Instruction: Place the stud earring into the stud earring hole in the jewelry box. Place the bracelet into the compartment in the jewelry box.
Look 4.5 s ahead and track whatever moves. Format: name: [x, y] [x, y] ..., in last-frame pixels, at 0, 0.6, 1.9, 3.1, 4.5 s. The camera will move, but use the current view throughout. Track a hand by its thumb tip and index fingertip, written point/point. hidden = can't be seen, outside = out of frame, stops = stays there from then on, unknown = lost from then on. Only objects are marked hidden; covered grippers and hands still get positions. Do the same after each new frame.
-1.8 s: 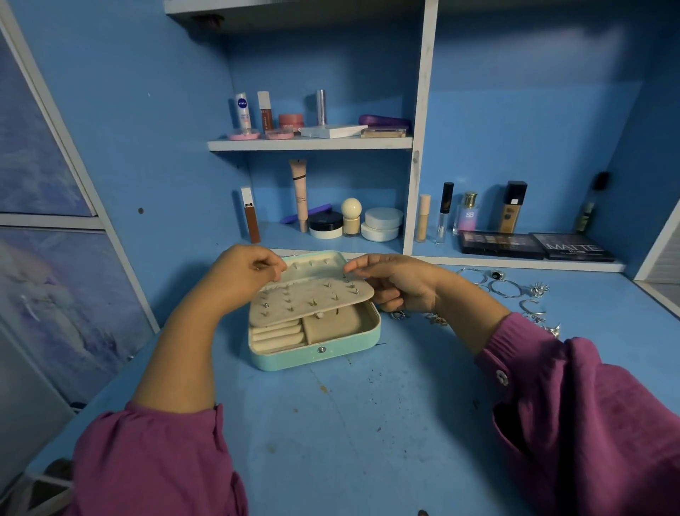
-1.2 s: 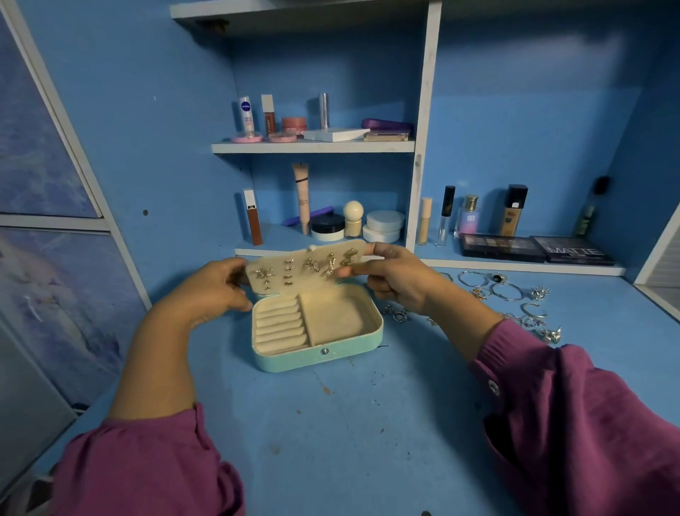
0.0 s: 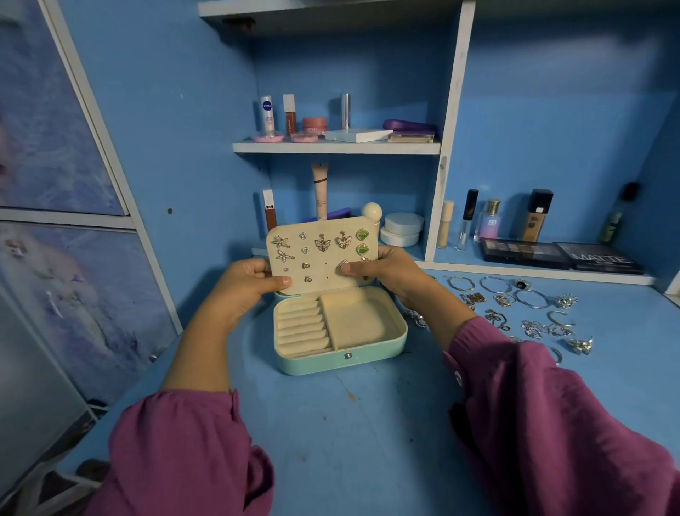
mint green jewelry box: [336, 309] [336, 307] [335, 307] [343, 321] [351, 336]
left hand: [289, 283]/[290, 267] [290, 283]/[291, 268] [285, 272]/[292, 261] [285, 283]/[290, 285] [438, 254]/[451, 251]
right hand: [342, 271]/[342, 258] [340, 272]/[340, 259] [363, 254]/[360, 260] [388, 270]/[381, 269] [523, 267]/[525, 277]

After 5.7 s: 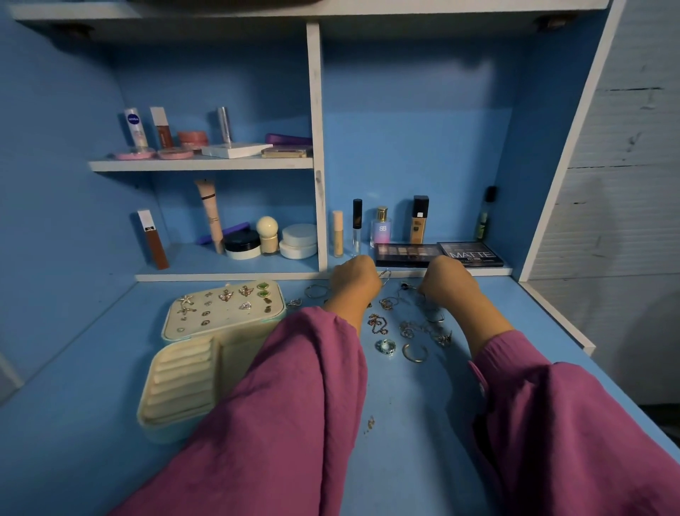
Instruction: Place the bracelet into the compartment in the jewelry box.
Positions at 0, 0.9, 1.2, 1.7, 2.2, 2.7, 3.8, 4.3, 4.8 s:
large silver hoop bracelet: [380, 279] [370, 276] [300, 279] [239, 350] [235, 355] stops
large silver hoop bracelet: [419, 297] [399, 287] [355, 292] [294, 315] [275, 342] [273, 346] stops
left hand: [373, 278]/[364, 275] [359, 259]/[349, 258] [285, 263]/[275, 268] [236, 330]/[236, 333] [229, 335]/[228, 332] [229, 336]/[226, 332] [295, 279]/[287, 282] [319, 290]/[306, 278] [306, 281]/[303, 278]
right hand: [429, 288]/[429, 286] [412, 279]/[418, 282] [367, 282]/[384, 287] [295, 302]/[301, 304] [283, 321]/[288, 325] [284, 322]/[282, 326] [354, 282]/[370, 278] [349, 298]/[368, 285] [358, 279]/[372, 280]

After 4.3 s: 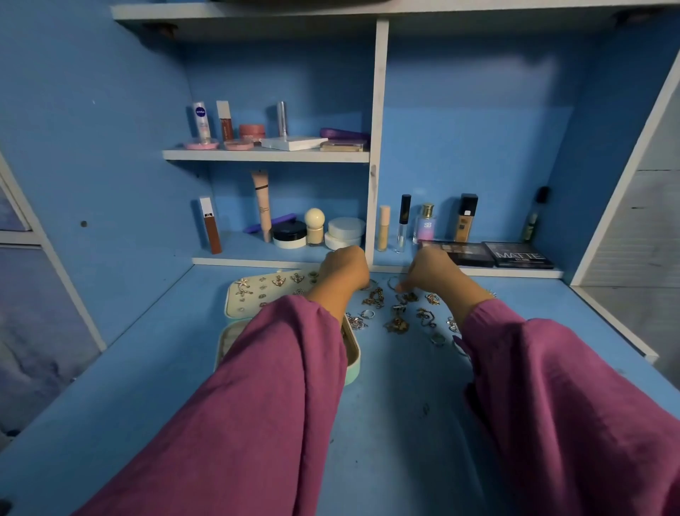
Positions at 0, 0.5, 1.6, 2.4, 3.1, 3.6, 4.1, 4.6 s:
medium silver hoop bracelet: [367, 280] [371, 278] [294, 343] stops
medium silver hoop bracelet: [396, 283] [400, 280] [330, 331] [332, 347] stops
left hand: [364, 282]/[352, 270] [352, 273]/[349, 270] [288, 335]/[288, 334] [288, 335]/[286, 333] [282, 323]/[283, 322] [364, 290]/[364, 294] [463, 339]/[457, 335] [450, 334]/[446, 338]
right hand: [395, 291]/[413, 280] [404, 273]/[418, 275] [339, 313]/[342, 314] [333, 334]/[338, 327] [332, 314]/[347, 316] [434, 292]/[447, 298] [478, 311]/[478, 302] [484, 310]/[482, 312]

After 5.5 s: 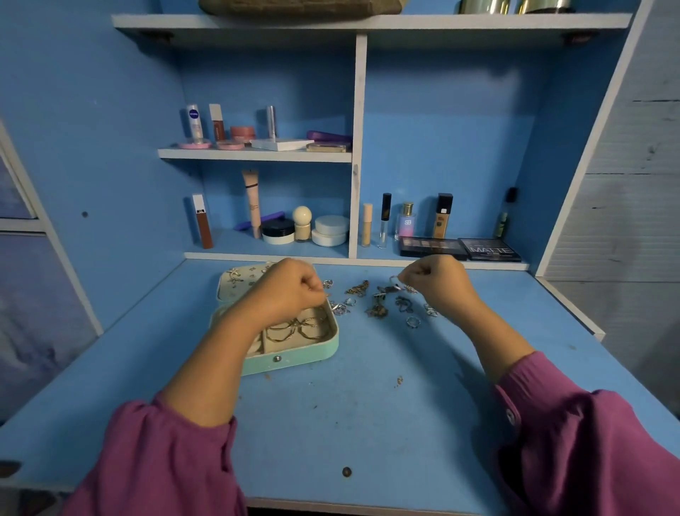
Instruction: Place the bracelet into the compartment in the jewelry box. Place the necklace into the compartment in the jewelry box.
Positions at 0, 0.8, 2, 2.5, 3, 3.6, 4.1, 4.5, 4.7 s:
mint green jewelry box: [282, 330] [282, 330] [282, 330] [271, 321] [271, 318] [269, 311] [271, 322] stops
small silver hoop bracelet: [401, 283] [318, 328] [311, 339] stops
left hand: [325, 295]/[323, 298] [283, 330]/[284, 328] [214, 270]/[221, 277] [217, 268]/[229, 270] [216, 262]/[223, 255] [205, 253]/[208, 246] [209, 265]/[211, 261] [210, 274]/[213, 268] [222, 281]/[224, 280]
right hand: [408, 274]/[409, 285] [321, 312]/[325, 317] [319, 272]/[316, 277] [317, 270]/[313, 274] [319, 272]/[312, 277] [316, 272]/[315, 275] [321, 282]/[321, 283] [326, 286]/[322, 288] [321, 281]/[323, 290]

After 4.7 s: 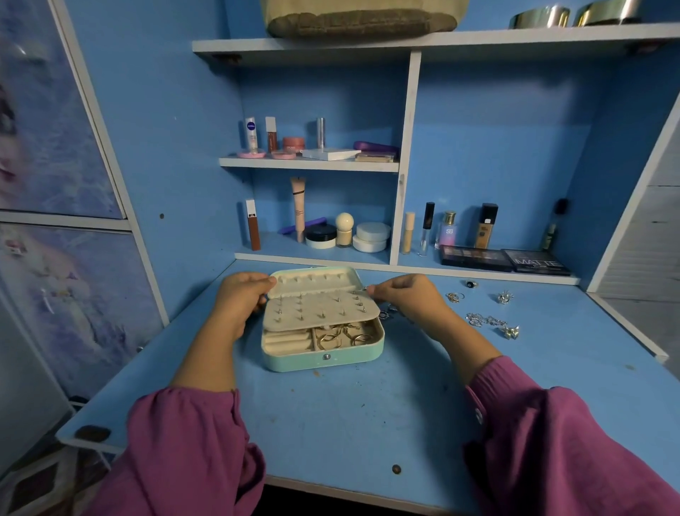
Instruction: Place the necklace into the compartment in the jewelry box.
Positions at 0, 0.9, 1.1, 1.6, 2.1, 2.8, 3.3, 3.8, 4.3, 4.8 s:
mint green jewelry box: [322, 320] [325, 324] [330, 329] stops
silver chain necklace: [385, 314] [387, 301] [385, 288] [358, 243] [327, 249] [301, 258] [294, 274] [292, 277] [290, 290] [293, 292]
left hand: [273, 282]/[274, 281] [274, 302]/[274, 293] [275, 307]/[275, 299] [352, 244]/[354, 229] [322, 250]/[325, 246] [285, 237]/[290, 234] [287, 247]/[293, 247] [293, 259]/[296, 258] [276, 270]/[278, 271] [272, 279]/[282, 281]
right hand: [367, 286]/[368, 294] [391, 294]/[388, 299] [390, 268]/[391, 272] [357, 206]/[358, 211] [349, 180]/[349, 188] [316, 274]/[318, 272] [303, 285]/[300, 291] [296, 275]/[293, 272] [304, 271]/[300, 274] [300, 280]/[301, 281]

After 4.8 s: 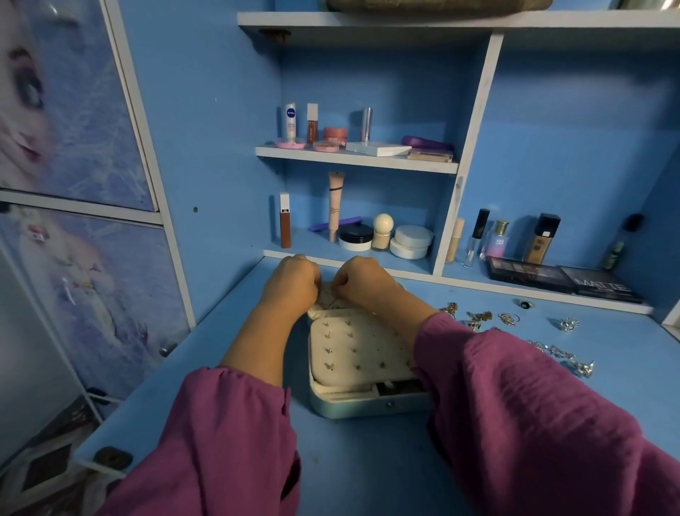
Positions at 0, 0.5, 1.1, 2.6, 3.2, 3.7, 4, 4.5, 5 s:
mint green jewelry box: [363, 354] [363, 354] [363, 354] [372, 348] [366, 344] [374, 347] [373, 348] [377, 353] [378, 354]
thin silver pendant necklace: hidden hidden hidden hidden hidden hidden [415, 292] [419, 299] [395, 280]
left hand: [306, 283]/[317, 285] [300, 293]/[298, 301] [329, 262]/[317, 302] [319, 263]/[315, 305] [327, 272]/[309, 304] [321, 289]/[316, 301] [318, 290]/[318, 300] [325, 285]/[321, 295] [385, 260]/[382, 246]
right hand: [336, 287]/[337, 288] [341, 295]/[340, 293] [332, 289]/[340, 304] [332, 300]/[344, 305] [331, 294]/[350, 299] [391, 296]/[393, 298] [425, 284]/[418, 289] [429, 287]/[420, 298] [384, 261]/[396, 248]

